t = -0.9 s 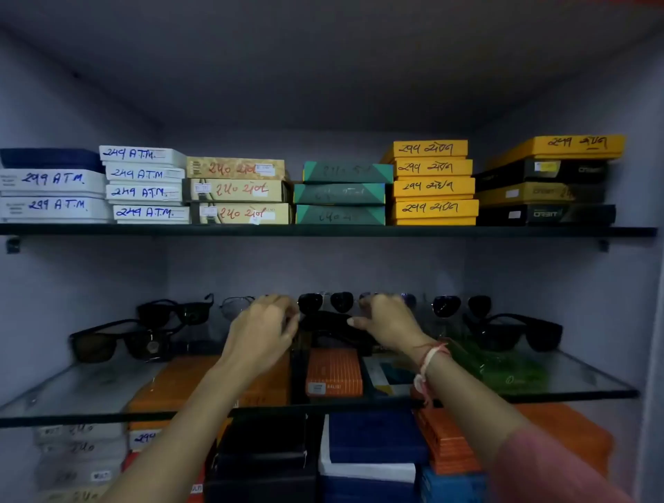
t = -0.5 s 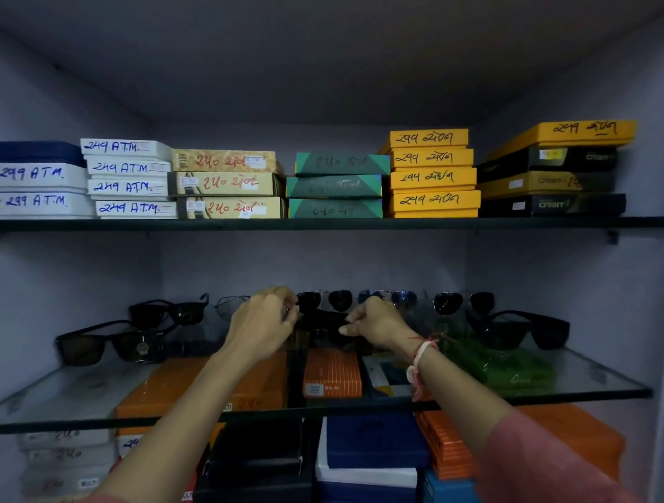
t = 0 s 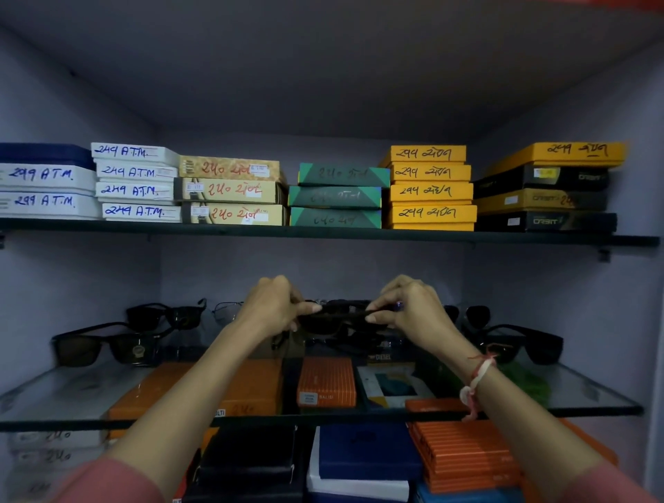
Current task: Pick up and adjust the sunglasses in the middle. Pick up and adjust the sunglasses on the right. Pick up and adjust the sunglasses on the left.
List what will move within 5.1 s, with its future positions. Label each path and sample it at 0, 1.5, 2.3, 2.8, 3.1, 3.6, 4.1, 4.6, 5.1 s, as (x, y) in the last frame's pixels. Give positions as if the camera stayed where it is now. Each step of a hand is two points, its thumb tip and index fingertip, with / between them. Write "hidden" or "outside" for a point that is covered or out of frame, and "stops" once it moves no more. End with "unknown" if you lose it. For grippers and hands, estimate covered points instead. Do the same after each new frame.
thin-framed dark sunglasses: (344, 320) (424, 341) hidden hidden hidden hidden (409, 340) stops
black thick-framed sunglasses: hidden hidden (330, 324) (316, 307) (328, 321) (320, 338) (323, 338) (294, 333) (294, 333)
brown-framed sunglasses: hidden (275, 335) (275, 335) (275, 335) (275, 335) (275, 335) (262, 329) (240, 310) (237, 307)
left hand: (320, 307)/(306, 310) (390, 321)/(380, 328) (310, 316)/(306, 311) (302, 306)/(294, 294) (292, 309)/(281, 315) (286, 321)/(272, 315) (247, 324)/(241, 323) (231, 297)/(228, 303) (220, 293)/(208, 283)
right hand: (366, 318)/(367, 308) (457, 321)/(464, 321) (406, 300)/(412, 301) (340, 296)/(348, 296) (368, 295)/(370, 291) (360, 313)/(370, 313) (355, 305)/(360, 308) (268, 300)/(267, 289) (264, 290)/(265, 286)

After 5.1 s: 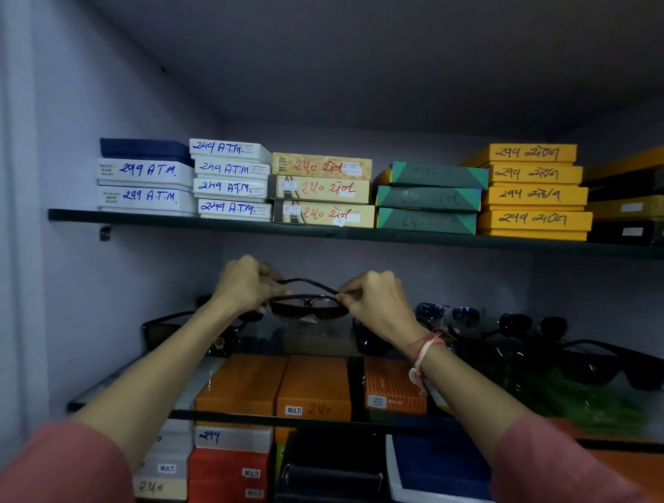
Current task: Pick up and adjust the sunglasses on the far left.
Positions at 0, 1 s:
brown-framed sunglasses: (308, 305) (302, 339)
left hand: (297, 291)/(281, 280) (273, 323)/(256, 309)
right hand: (340, 290)/(339, 286) (335, 313)/(341, 313)

